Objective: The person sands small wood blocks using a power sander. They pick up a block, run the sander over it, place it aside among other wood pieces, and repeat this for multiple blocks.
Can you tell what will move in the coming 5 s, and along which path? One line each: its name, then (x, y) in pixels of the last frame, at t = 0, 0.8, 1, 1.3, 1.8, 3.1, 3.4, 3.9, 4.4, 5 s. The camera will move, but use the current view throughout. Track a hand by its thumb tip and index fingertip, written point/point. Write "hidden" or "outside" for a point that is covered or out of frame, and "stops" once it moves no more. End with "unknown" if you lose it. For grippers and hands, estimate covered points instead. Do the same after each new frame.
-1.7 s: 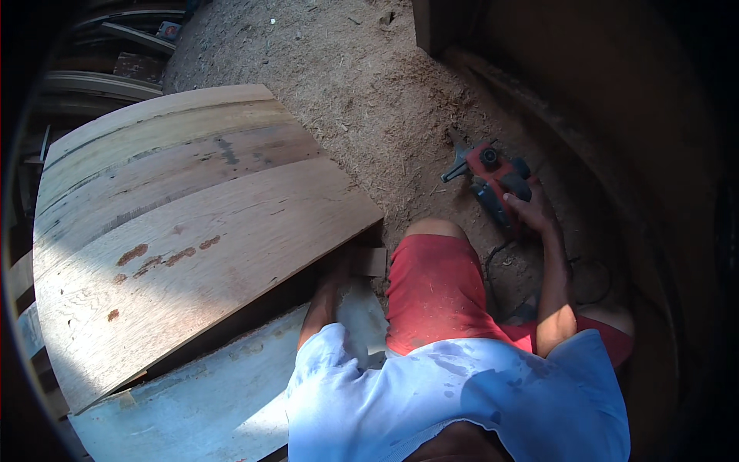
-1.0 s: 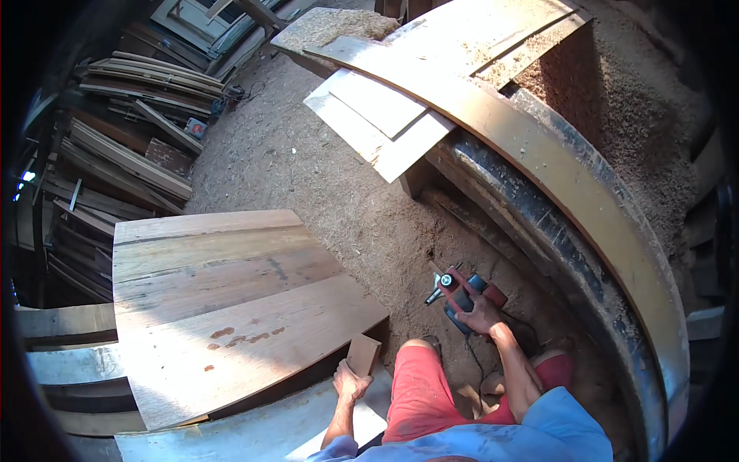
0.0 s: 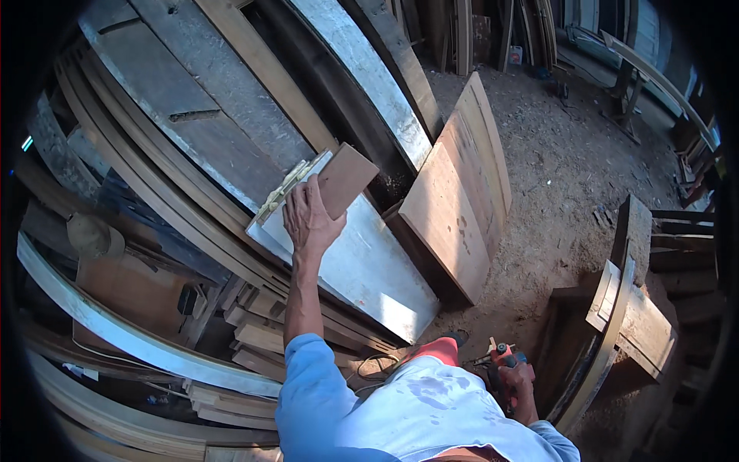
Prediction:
red electric planer: (506, 370) (516, 387) (524, 393) (553, 369) (581, 321) (598, 284) (604, 265) (566, 293) (537, 379) (453, 431)
small grooved wood block: (339, 182) (266, 166) stops
left hand: (341, 212)/(317, 174) (422, 240)/(408, 216) (501, 309)/(496, 284) (526, 345)/(518, 327) (566, 331)/(565, 308) (588, 291)/(587, 276) (593, 269)/(587, 263) (555, 272)/(548, 270) (589, 283)/(588, 286) (584, 248)/(584, 253)
right hand: (505, 370)/(510, 367) (515, 389)/(518, 384) (523, 402)/(526, 391) (548, 385)/(557, 373) (591, 321)/(586, 324) (608, 278)/(602, 288) (608, 259)/(605, 266) (569, 290)/(564, 294) (542, 369)/(543, 377) (470, 436)/(453, 436)

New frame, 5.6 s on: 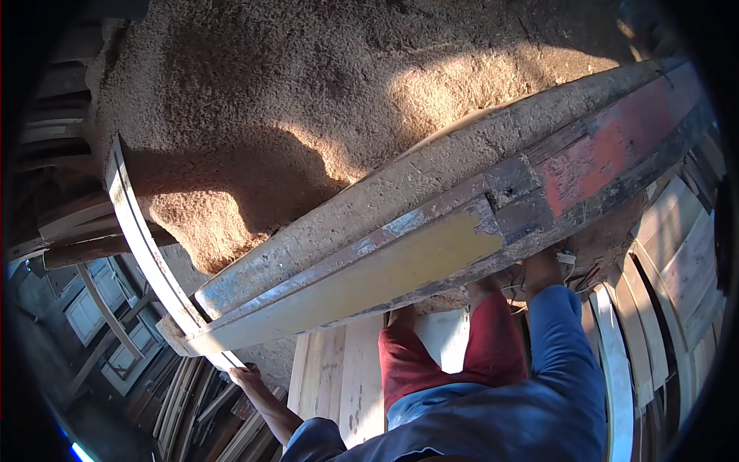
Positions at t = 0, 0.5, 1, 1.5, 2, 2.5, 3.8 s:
red electric planer: (493, 234) (486, 224) (481, 215) (481, 215) (481, 215) hidden hidden
pale raised wooden door panel: (156, 263) (147, 261) (170, 278) (171, 287) (179, 313) (168, 311) (176, 315)
long yellow and red plank: (404, 266) (404, 266) (404, 266) (404, 266) (404, 266) (236, 275) (196, 393)
left hand: (223, 367)/(231, 365) (227, 368)/(229, 363) (244, 355)/(248, 350) (243, 339)/(246, 332) (250, 345)/(259, 339) (286, 338)/(293, 335) outside
right hand: (520, 213)/(530, 207) (513, 257)/(522, 253) (339, 357)/(338, 342) (178, 238)/(192, 209) (190, 277)/(182, 248) (203, 309)/(190, 288) (196, 271)/(187, 254)

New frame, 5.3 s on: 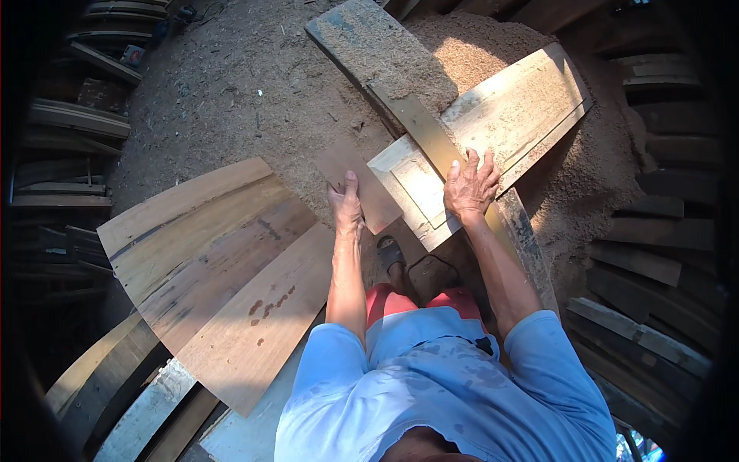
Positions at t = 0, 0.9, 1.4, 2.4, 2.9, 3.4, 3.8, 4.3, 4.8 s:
small grooved wood block: (359, 185) (394, 228) (404, 241) (307, 170) (433, 277) (535, 332) (532, 372) (520, 372) (523, 344)
long yellow and red plank: (502, 237) (502, 237) (502, 237) (502, 237) (502, 237) (549, 335) (538, 338) (541, 322) (535, 302)
left hand: (354, 175)/(342, 167) (386, 214)/(373, 204) (402, 232)/(387, 221) (299, 154)/(292, 149) (420, 260)/(412, 246) (509, 306)/(533, 280) (507, 311)/(533, 296) (518, 309)/(544, 291) (464, 243)/(465, 213)
right hand: (455, 165)/(471, 149) (450, 162)/(468, 146) (451, 163)/(469, 147) (451, 164)/(468, 149) (459, 242)/(471, 225) (529, 327)/(520, 319) (526, 366)/(520, 357) (514, 368)/(509, 357) (524, 344)/(515, 333)

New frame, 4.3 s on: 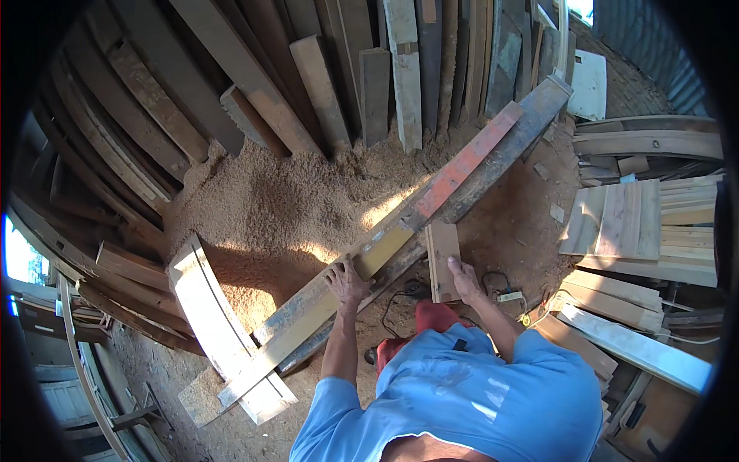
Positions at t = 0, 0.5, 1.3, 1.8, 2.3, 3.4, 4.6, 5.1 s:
small grooved wood block: (445, 262) (410, 265) (364, 284) (366, 286) (365, 293) (388, 298) (330, 381) (310, 379)
pale raised wooden door panel: (224, 333) (224, 333) (234, 328) (235, 343) (241, 335) (260, 329) (264, 331) (334, 301)
long yellow and red plank: (375, 256) (358, 264) (359, 271) stops
left hand: (373, 282)/(348, 257) (305, 359)/(280, 362) (256, 404)/(259, 403) (315, 372)/(317, 375) (299, 356)/(298, 351) (316, 347)/(322, 354) (321, 374)/(315, 369) (298, 369)/(292, 362)
right hand: (450, 259)/(445, 260) (413, 261)/(412, 263) (361, 286)/(373, 283) (364, 287)/(377, 284) (361, 295)/(379, 288) (390, 298)/(398, 295) (358, 328)/(359, 329) (462, 270)/(464, 275)

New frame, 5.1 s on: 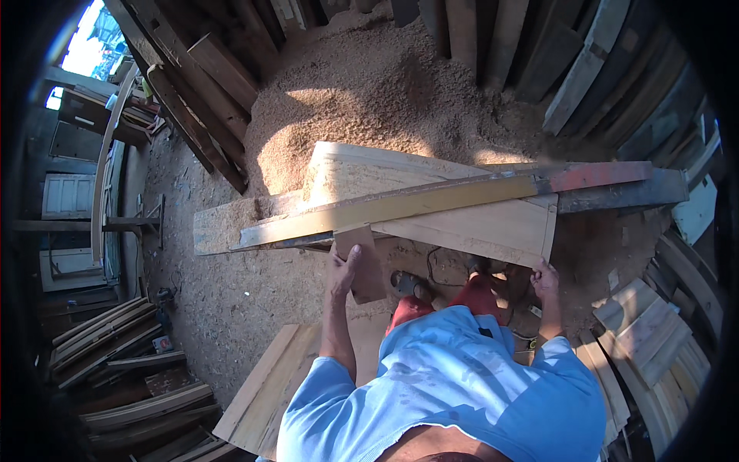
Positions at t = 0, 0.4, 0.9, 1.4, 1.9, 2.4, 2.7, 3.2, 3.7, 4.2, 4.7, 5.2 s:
small grooved wood block: (360, 264) (343, 266) (368, 242) (397, 256) (481, 262) (522, 247) (529, 227) (514, 237) (495, 244) (441, 243) (395, 255) (333, 258)
pale raised wooden door panel: (430, 204) (444, 204) (452, 205) (449, 202) (449, 202) (432, 206) (436, 204) (434, 217) (435, 230) (395, 230) (370, 226) (314, 209)
left hand: (357, 248)/(352, 237) (339, 247)/(336, 237) (369, 225)/(366, 216) (401, 239)/(400, 231) (442, 207)/(432, 190) (381, 166)/(372, 159) (372, 185)/(365, 183) (313, 239)/(296, 245) (330, 282)/(342, 282) (333, 319)/(342, 310) (339, 321)/(345, 311) (307, 299)/(312, 288)
right hand: (539, 256)/(538, 262) (525, 243)/(517, 241) (522, 254)/(518, 256) (533, 268)/(527, 269) (476, 269)/(474, 254) (520, 243)/(520, 239) (526, 225)/(526, 224) (511, 237)/(518, 235) (490, 242)/(493, 238) (437, 248)/(440, 241) (394, 262)/(394, 255) (332, 262)/(333, 256)

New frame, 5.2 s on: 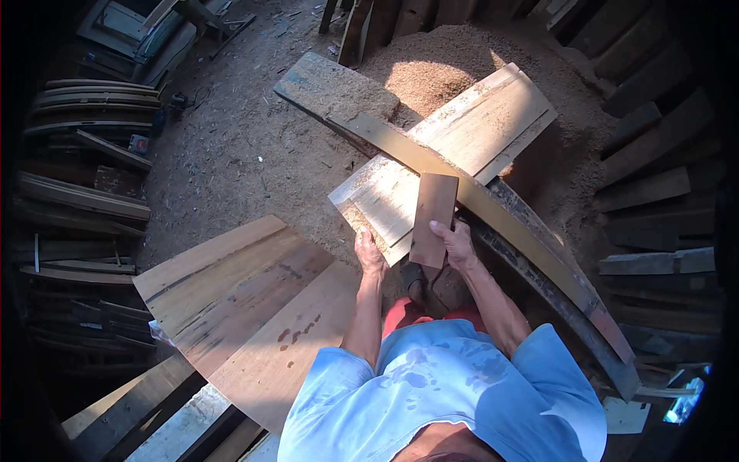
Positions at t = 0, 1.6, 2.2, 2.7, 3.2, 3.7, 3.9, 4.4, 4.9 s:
small grooved wood block: (433, 219) (374, 320) (366, 248) (364, 245) (358, 250) (249, 407) outside outside hidden
long yellow and red plank: (497, 216) (489, 194) (451, 191) (451, 191) (451, 191) (451, 191) (451, 191) (451, 191) (472, 199)
left hand: (360, 226)/(370, 219) (372, 319)/(368, 316) (365, 251)/(360, 245) (365, 242)/(358, 237) (356, 255)/(338, 258) (264, 411)/(246, 420) outside outside (355, 236)/(346, 237)
right hand: (432, 223)/(430, 215) (414, 164)/(422, 137) (412, 166)/(418, 139) (410, 170)/(417, 142) (416, 157)/(422, 132) (406, 145)/(413, 123) (407, 139)/(414, 117) (407, 149)/(412, 125) (460, 152)/(479, 137)

